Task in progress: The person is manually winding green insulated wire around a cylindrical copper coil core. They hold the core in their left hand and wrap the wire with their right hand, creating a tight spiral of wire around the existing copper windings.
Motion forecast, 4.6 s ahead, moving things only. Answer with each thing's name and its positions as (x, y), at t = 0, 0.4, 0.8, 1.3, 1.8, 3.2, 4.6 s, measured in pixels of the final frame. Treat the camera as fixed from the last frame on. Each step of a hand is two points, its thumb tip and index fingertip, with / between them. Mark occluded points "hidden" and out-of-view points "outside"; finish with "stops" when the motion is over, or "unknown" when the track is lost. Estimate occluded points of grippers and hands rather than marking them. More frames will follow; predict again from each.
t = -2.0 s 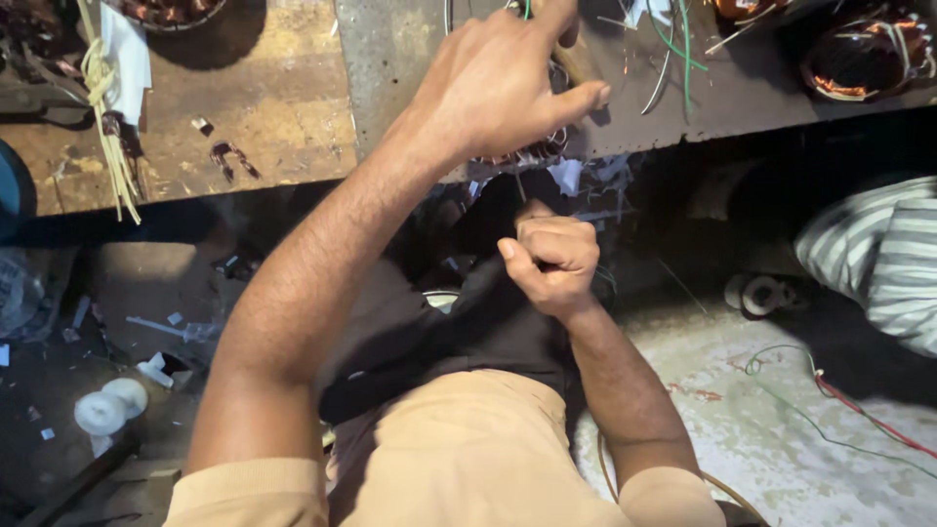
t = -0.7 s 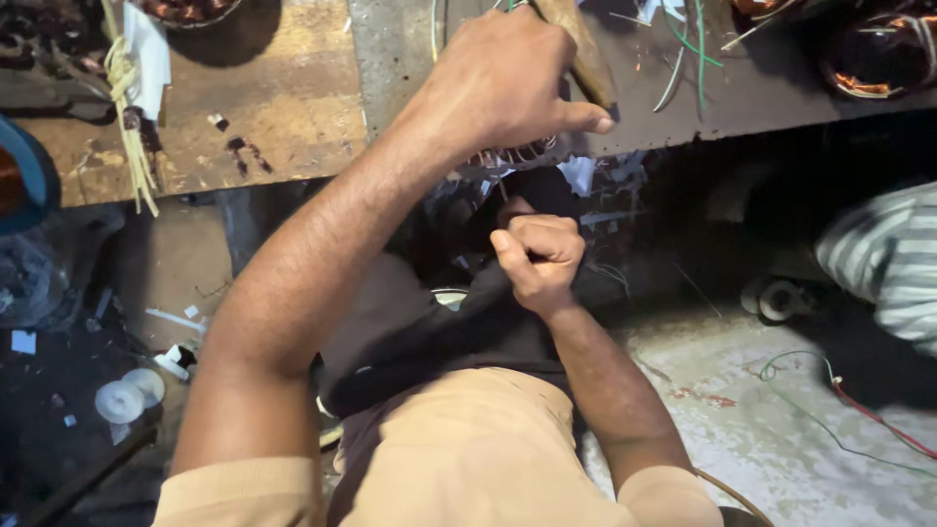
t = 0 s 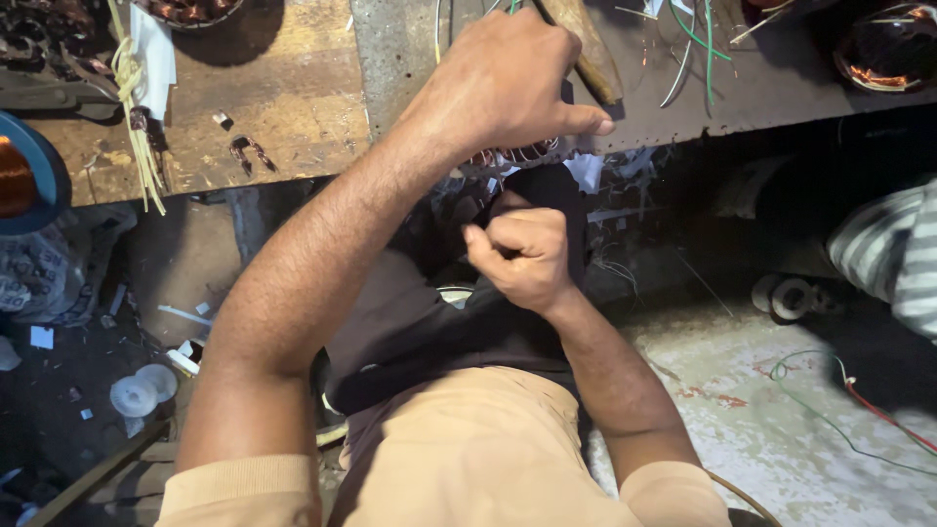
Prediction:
wooden-handled screwdriver: (507, 201) (503, 183) (505, 194) (531, 199) (533, 192) (519, 204) (527, 247)
left hand: (598, 127)/(551, 82) (597, 122)/(555, 68) (594, 122)/(562, 40) (597, 122)/(561, 53) (595, 124)/(560, 60) (596, 124)/(572, 79) (548, 70)/(544, 40)
right hand: (470, 229)/(507, 258) (475, 191)/(506, 224) (465, 213)/(499, 243) (533, 227)/(557, 256) (517, 229)/(564, 244) (483, 240)/(520, 265) (491, 308)/(517, 321)

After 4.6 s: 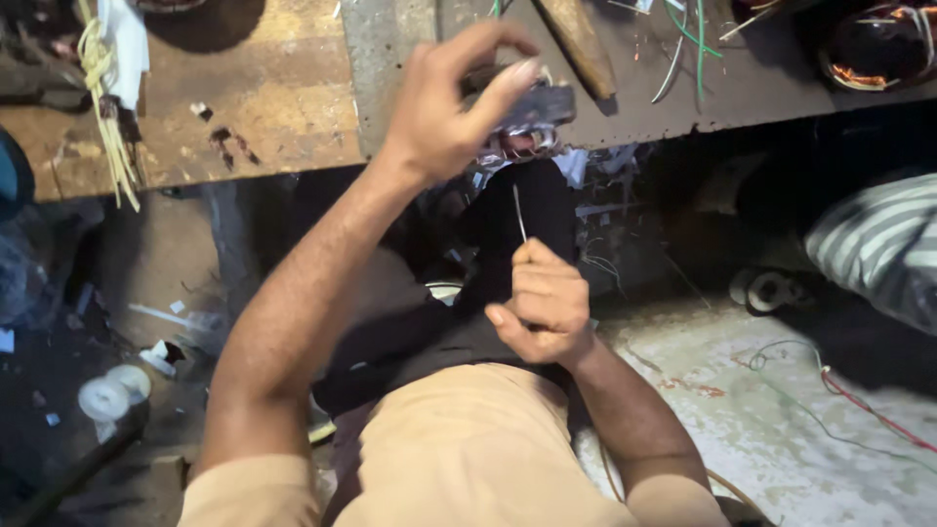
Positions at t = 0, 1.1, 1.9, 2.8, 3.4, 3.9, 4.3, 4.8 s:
copper-wound motor stator with lead wires: (520, 110) (524, 107) (529, 112) stops
wooden-handled screwdriver: (527, 246) (501, 198) (520, 205) (512, 199) (538, 205) (526, 190) (522, 191) (544, 211)
left hand: (554, 69)/(550, 38) (565, 49)/(546, 50) (595, 66)/(567, 30) (594, 58)/(571, 27) (615, 72)/(578, 36) (623, 84)/(586, 40) stops
right hand: (491, 307)/(517, 319) (457, 236)/(498, 263) (476, 227)/(521, 261) (475, 224)/(508, 258) (528, 226)/(549, 260) (475, 204)/(511, 241) (482, 213)/(513, 243) (531, 227)/(550, 264)

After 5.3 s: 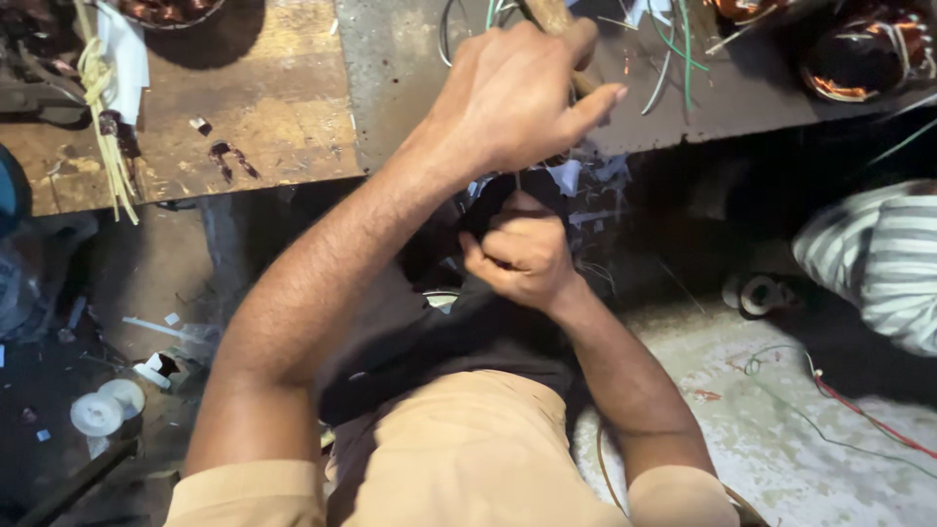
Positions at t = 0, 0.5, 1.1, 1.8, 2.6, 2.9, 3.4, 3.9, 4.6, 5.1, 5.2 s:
wooden-handled screwdriver: (520, 199) (490, 184) (518, 209) (508, 174) (530, 207) (520, 203) (515, 193) (538, 208) (517, 181) (496, 184) (499, 184)
left hand: (617, 92)/(576, 53) (604, 133)/(558, 58) (592, 130)/(565, 77) (591, 132)/(553, 86) (597, 137)/(501, 114) (597, 135)/(497, 116) (602, 129)/(539, 82) (592, 135)/(533, 94) (578, 71)/(531, 11) (570, 73)/(549, 60) (577, 90)/(554, 70)
right hand: (447, 220)/(494, 249) (441, 206)/(477, 236) (513, 238)/(528, 265) (475, 197)/(506, 228) (513, 240)/(548, 263) (479, 238)/(519, 259) (471, 228)/(511, 251) (517, 239)/(550, 262) (468, 214)/(506, 235) (455, 210)/(492, 239) (440, 208)/(483, 237)

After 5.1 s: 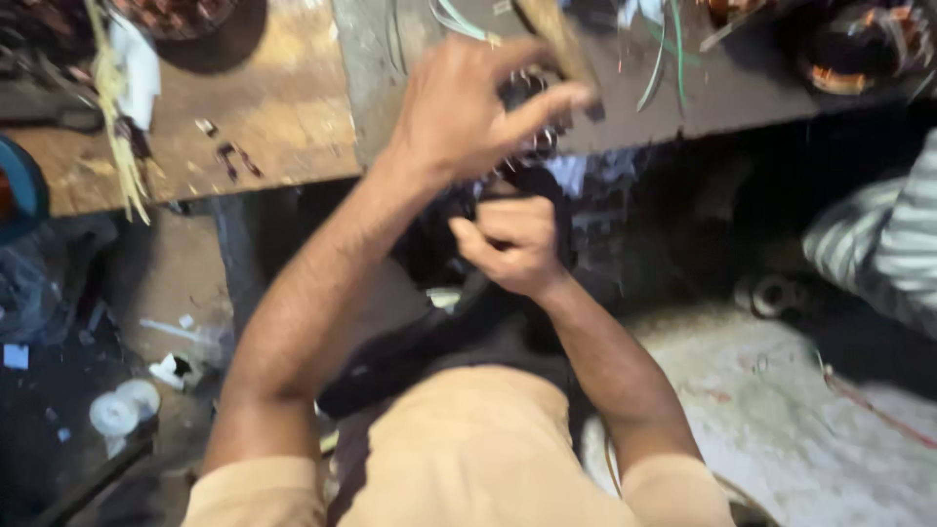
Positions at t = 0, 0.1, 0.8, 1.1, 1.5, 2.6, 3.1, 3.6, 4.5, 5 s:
wooden-handled screwdriver: (501, 189) (504, 189) (510, 216) (518, 211) (520, 201) (528, 212) (527, 192) (530, 217) (541, 207) (523, 183)
left hand: (574, 81)/(553, 69) (580, 97)/(558, 78) (569, 103)/(556, 89) (569, 101)/(553, 88) (572, 106)/(551, 92) (579, 106)/(567, 95) (585, 117)/(569, 99) (592, 113)/(571, 101) (600, 114)/(577, 102) (605, 110)/(580, 90)
right hand: (461, 215)/(497, 243) (446, 212)/(487, 241) (488, 255)/(524, 279) (482, 240)/(522, 269) (483, 243)/(528, 263) (506, 232)/(537, 266) (474, 204)/(516, 240) (495, 258)/(533, 284) (509, 225)/(545, 257) (471, 211)/(502, 236)

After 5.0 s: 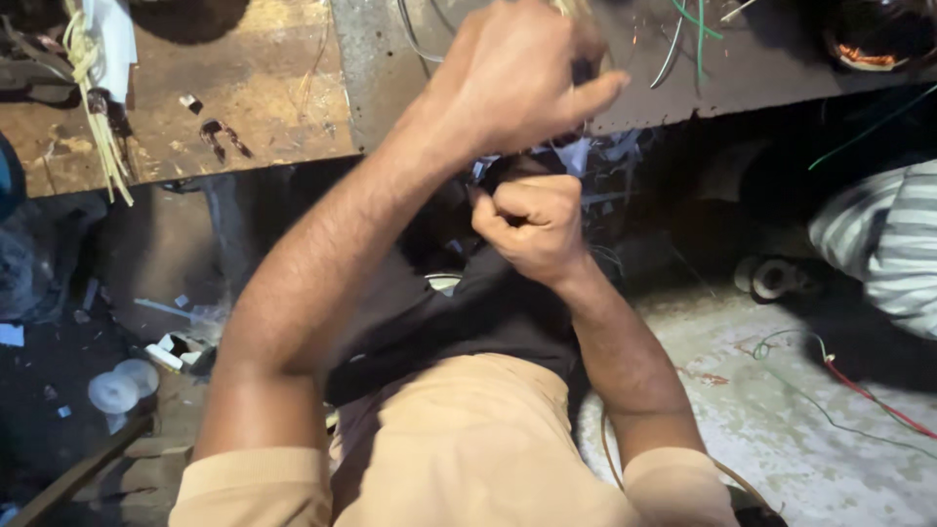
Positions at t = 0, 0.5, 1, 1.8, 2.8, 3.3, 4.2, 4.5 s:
wooden-handled screwdriver: (524, 168) (508, 198) (518, 197) (520, 200) (545, 201) (544, 200) (522, 170) (517, 164)
left hand: (612, 89)/(586, 68) (614, 136)/(557, 49) (609, 131)/(539, 59) (607, 138)/(530, 96) (606, 134)/(571, 84) (609, 133)/(545, 88) (504, 90)/(457, 36) (507, 76)/(509, 49)
right hand: (469, 199)/(502, 226) (473, 233)/(509, 259) (499, 232)/(530, 260) (485, 237)/(521, 263) (523, 240)/(552, 266) (539, 229)/(566, 257) (474, 204)/(509, 229) (476, 192)/(513, 221)

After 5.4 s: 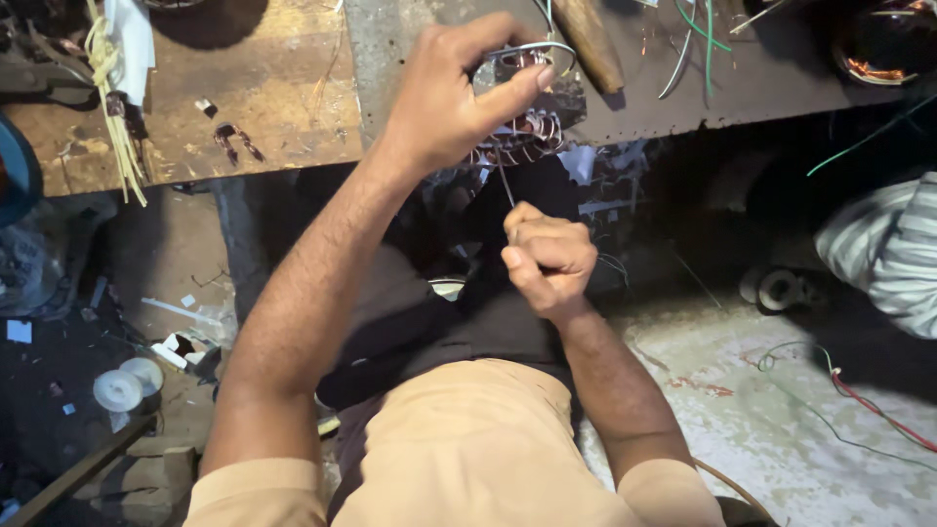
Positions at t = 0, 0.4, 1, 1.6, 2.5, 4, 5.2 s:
copper-wound motor stator with lead wires: (526, 105) (529, 104) (536, 108) (540, 108) (535, 112) (545, 109) (532, 109)
wooden-handled screwdriver: (517, 209) (521, 208) (511, 179) (528, 207) (544, 211) (549, 209) (522, 216)
left hand: (544, 74)/(536, 58) (555, 80)/(537, 62) (570, 82)/(554, 55) (577, 86)/(559, 63) (597, 98)/(569, 62) (626, 94)/(585, 68) (619, 157)/(568, 95)
right hand: (509, 248)/(532, 272) (509, 245)/(532, 269) (472, 205)/(502, 237) (511, 244)/(541, 270) (515, 254)/(542, 279) (532, 245)/(564, 271) (497, 248)/(524, 275)

